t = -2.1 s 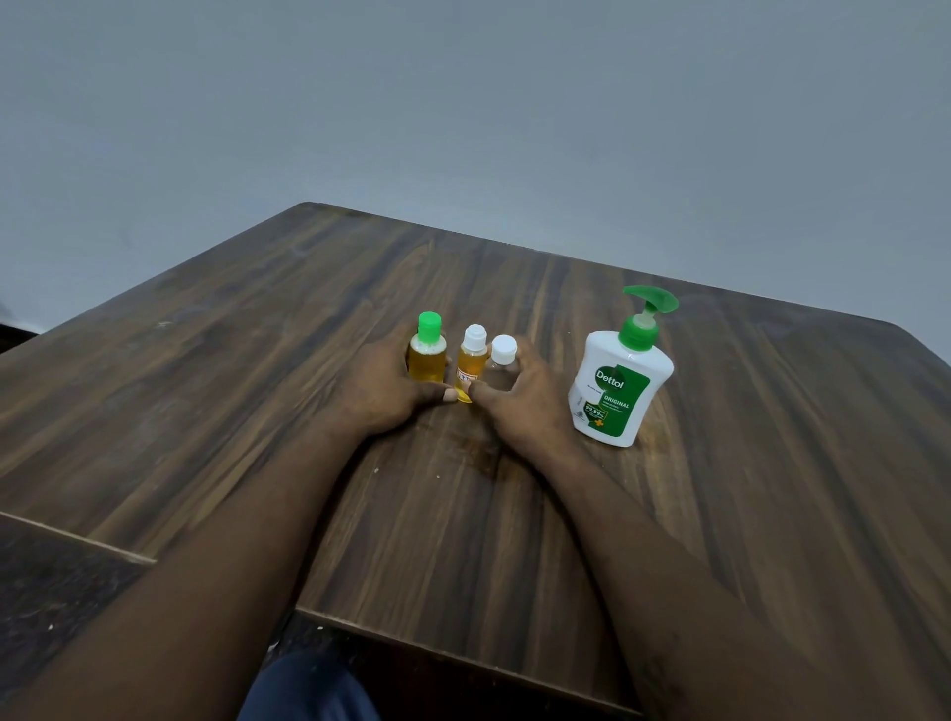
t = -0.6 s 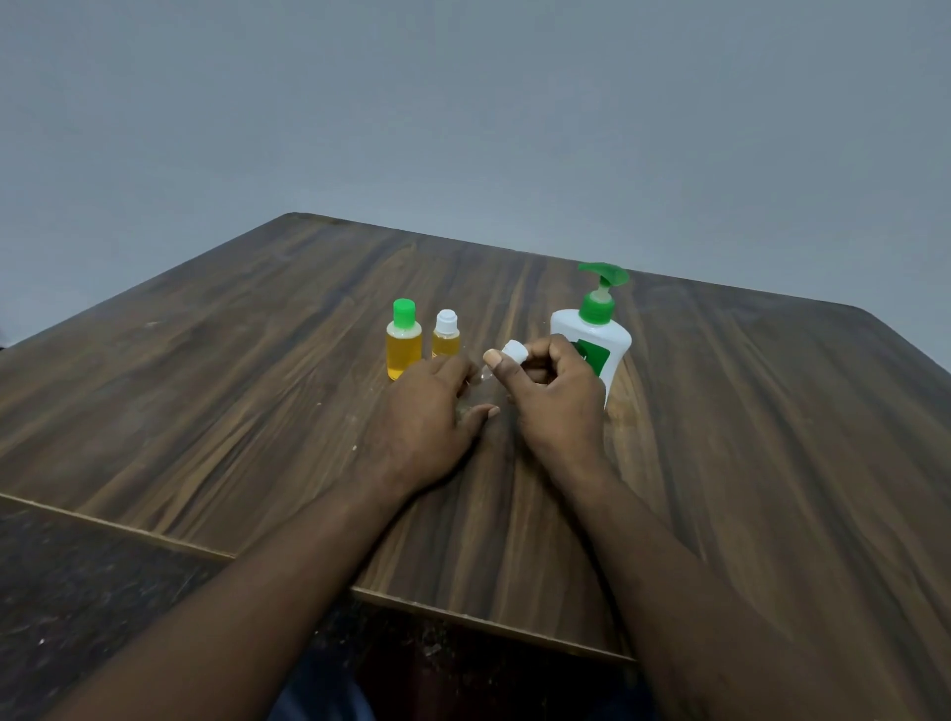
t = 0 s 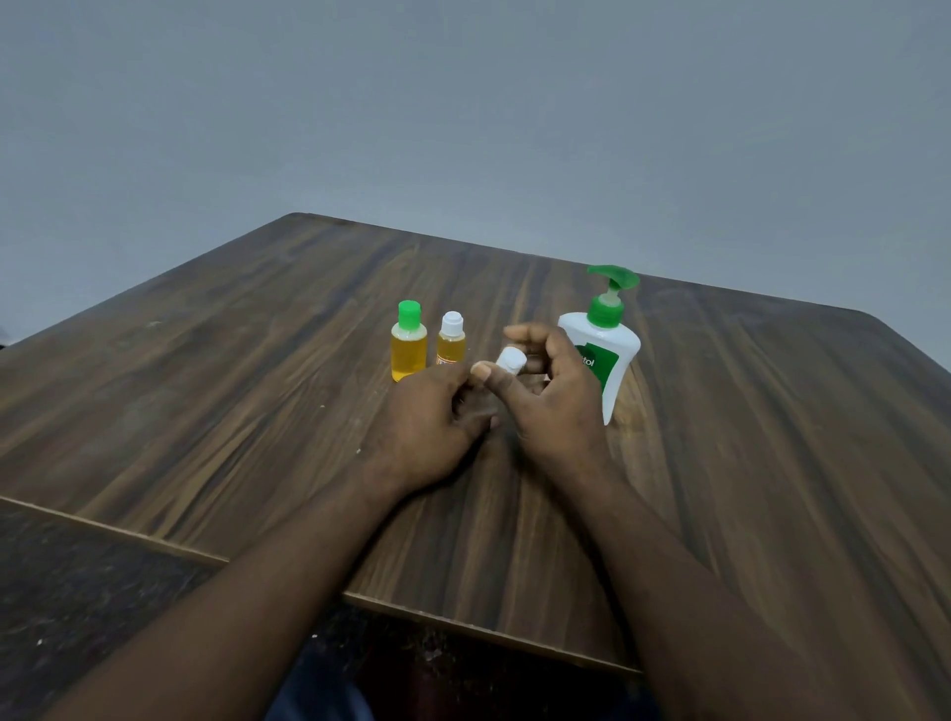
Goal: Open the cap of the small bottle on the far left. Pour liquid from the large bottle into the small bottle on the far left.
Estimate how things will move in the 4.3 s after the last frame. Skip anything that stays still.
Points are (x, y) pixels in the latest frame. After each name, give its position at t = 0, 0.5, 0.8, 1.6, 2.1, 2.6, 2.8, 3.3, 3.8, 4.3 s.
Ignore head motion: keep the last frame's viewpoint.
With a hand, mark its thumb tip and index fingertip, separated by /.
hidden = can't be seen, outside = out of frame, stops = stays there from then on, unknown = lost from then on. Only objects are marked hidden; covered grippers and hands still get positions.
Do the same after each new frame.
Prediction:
small clear plastic bottle: (477, 398) (478, 395) (478, 395) (418, 343) (388, 330) (447, 352) (492, 358) (541, 327) (533, 308) (530, 300)
white bottle cap: (511, 360) (514, 354) (513, 355) (507, 362) (432, 399) (432, 396) (432, 395) (432, 392) hidden hidden
white and green Dettol pump bottle: (600, 355) (600, 355) (600, 355) (600, 355) (600, 355) (600, 355) (600, 355) (585, 354) (566, 349) (563, 350)
left hand: (492, 415)/(489, 393) (495, 414)/(474, 399) (496, 414)/(477, 398) (435, 357)/(420, 357) (407, 340)/(390, 349) (459, 371)/(433, 378) (498, 375)/(474, 382) (553, 342)/(544, 305) (539, 321)/(535, 281) (537, 315)/(533, 281)
right hand: (480, 366)/(508, 337) (496, 355)/(525, 344) (491, 352)/(527, 333) (500, 367)/(512, 352) (426, 405)/(430, 385) (526, 343)/(544, 363) (617, 314)/(658, 321) (613, 322)/(601, 326) (601, 325)/(588, 319) (599, 327)/(583, 324)

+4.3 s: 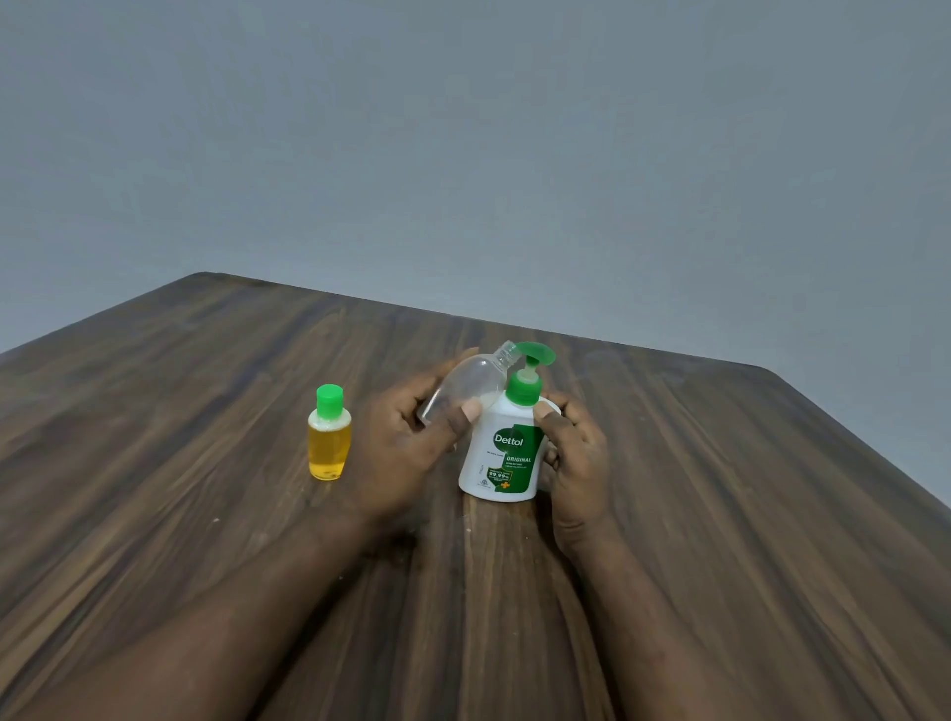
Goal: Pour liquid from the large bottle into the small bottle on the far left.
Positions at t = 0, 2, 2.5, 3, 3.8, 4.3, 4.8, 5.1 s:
left hand: (477, 402)/(471, 363) (452, 389)/(477, 399) unknown
right hand: (541, 408)/(525, 403) (487, 292)/(478, 336) (474, 322)/(470, 360) (473, 338)/(471, 371) (473, 309)/(471, 357) (476, 311)/(476, 362) (476, 315)/(479, 362) (492, 286)/(480, 348)

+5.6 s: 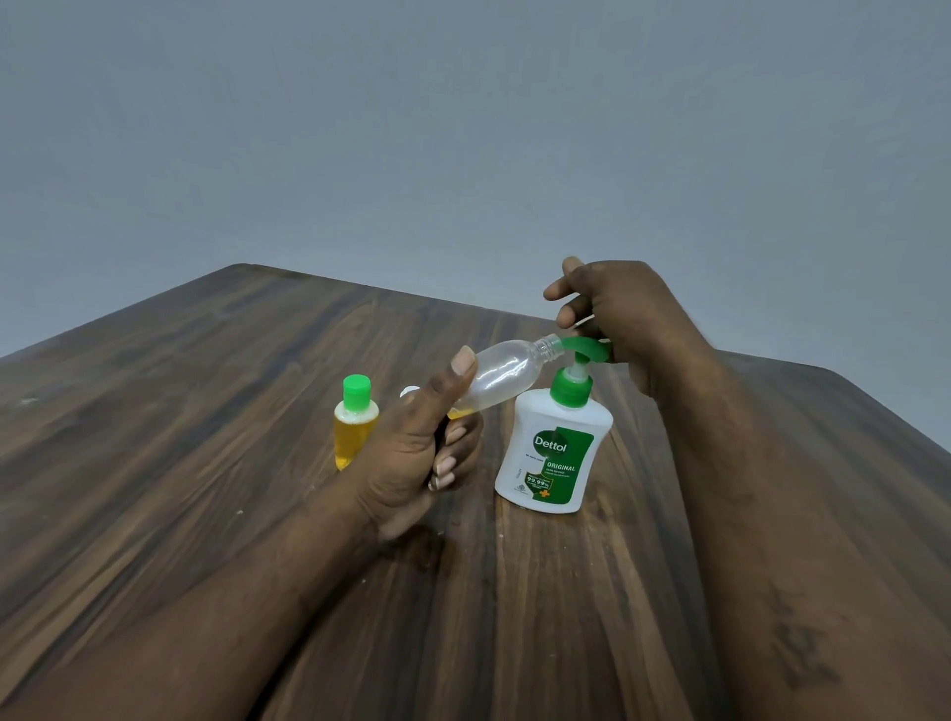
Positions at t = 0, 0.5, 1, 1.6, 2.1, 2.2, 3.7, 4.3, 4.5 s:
left hand: (460, 362)/(454, 407) (462, 364)/(448, 424) (462, 358)/(444, 437) (463, 361)/(451, 429) (460, 362)/(448, 438) (462, 359)/(442, 437) (463, 358)/(448, 428) (457, 358)/(465, 386) (465, 363)/(460, 418)
right hand: (570, 278)/(548, 297) (533, 297)/(527, 325) (503, 336)/(529, 358) (527, 286)/(517, 316) (524, 294)/(512, 324) (520, 297)/(510, 328) (518, 292)/(507, 325) (522, 291)/(507, 327) (518, 322)/(505, 357)

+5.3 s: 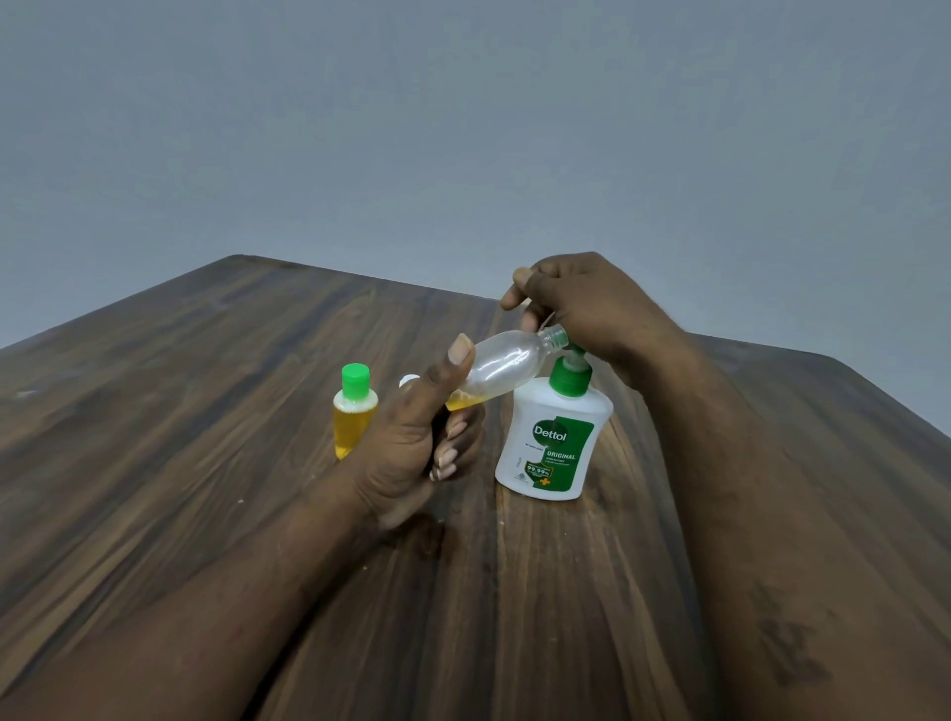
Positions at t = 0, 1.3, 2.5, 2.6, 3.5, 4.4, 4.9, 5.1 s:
left hand: (467, 344)/(454, 411) (469, 349)/(464, 397) (456, 355)/(464, 397) (455, 344)/(456, 398) (460, 352)/(450, 416) (456, 355)/(468, 391) (473, 348)/(474, 384) (475, 346)/(475, 383)
right hand: (522, 272)/(508, 311) (507, 315)/(507, 353) (513, 295)/(510, 339) (518, 285)/(510, 325) (510, 302)/(506, 340) (506, 328)/(507, 356) (510, 323)/(505, 348) (514, 289)/(509, 323)

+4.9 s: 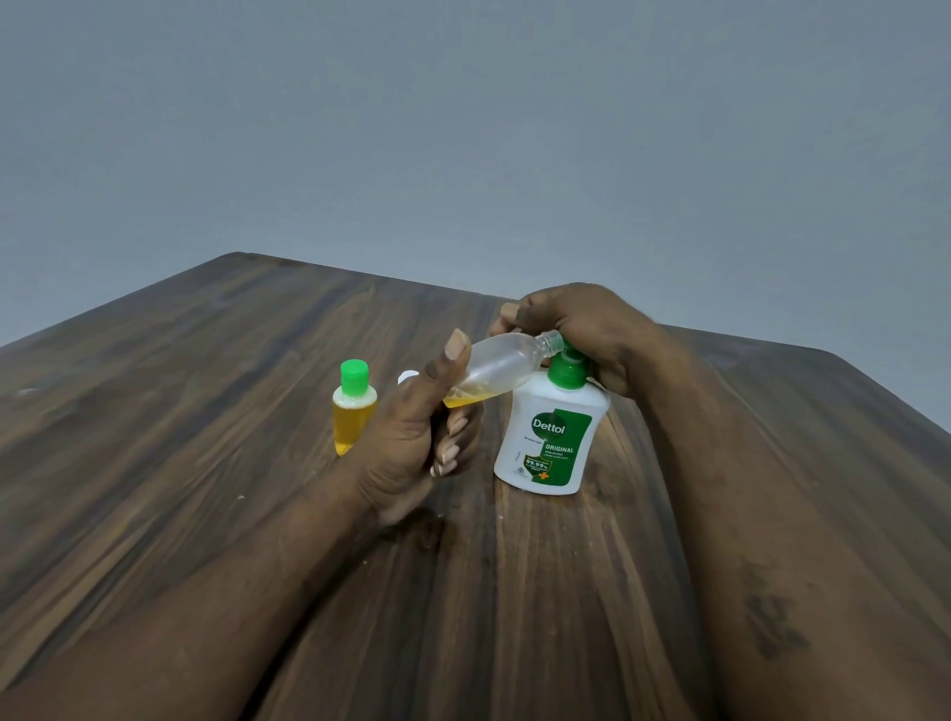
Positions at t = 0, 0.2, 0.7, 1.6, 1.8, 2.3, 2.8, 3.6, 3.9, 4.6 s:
left hand: (470, 343)/(471, 379) (472, 341)/(473, 378) (465, 345)/(469, 395) (461, 350)/(466, 398) (479, 339)/(467, 404) (476, 339)/(466, 398) (465, 347)/(456, 403) (473, 338)/(459, 397) stops
right hand: (508, 319)/(502, 344) (512, 285)/(506, 319) (506, 289)/(502, 323) (509, 322)/(500, 337) (508, 287)/(503, 312) (505, 286)/(505, 311) (499, 291)/(505, 315) (509, 313)/(508, 343) (513, 284)/(509, 319) (506, 293)/(506, 327)

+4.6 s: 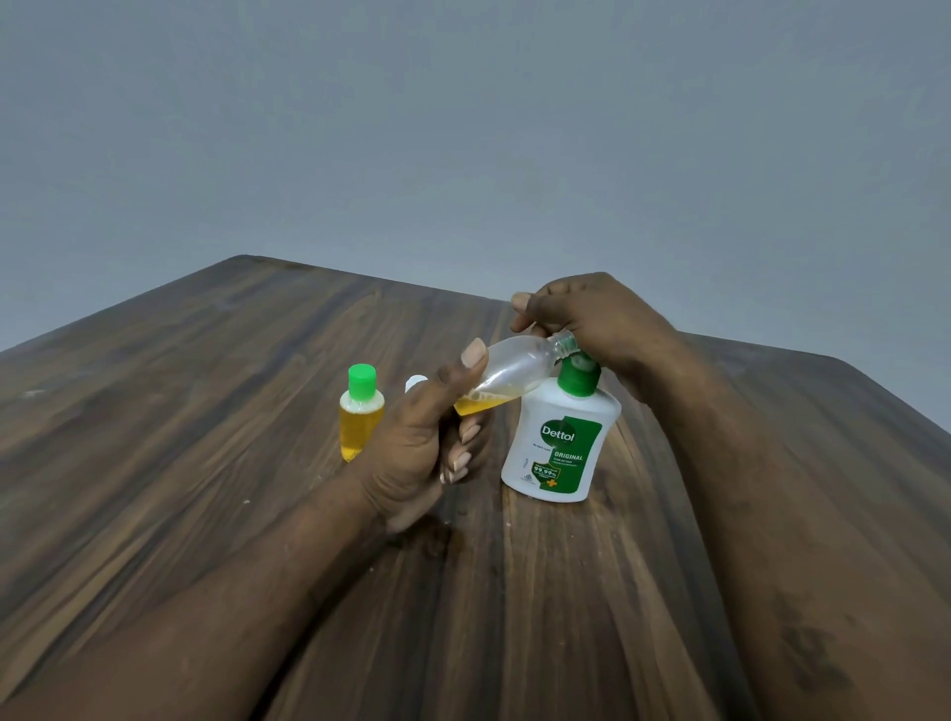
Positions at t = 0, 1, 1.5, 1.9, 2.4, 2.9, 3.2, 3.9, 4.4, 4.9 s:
right hand: (516, 299)/(516, 333) (520, 299)/(518, 338) (518, 317)/(516, 349) (515, 312)/(514, 343) (520, 293)/(517, 326) (519, 285)/(517, 318) (506, 324)/(515, 355) (506, 320)/(513, 346) (505, 330)/(513, 351) (505, 331)/(515, 350)

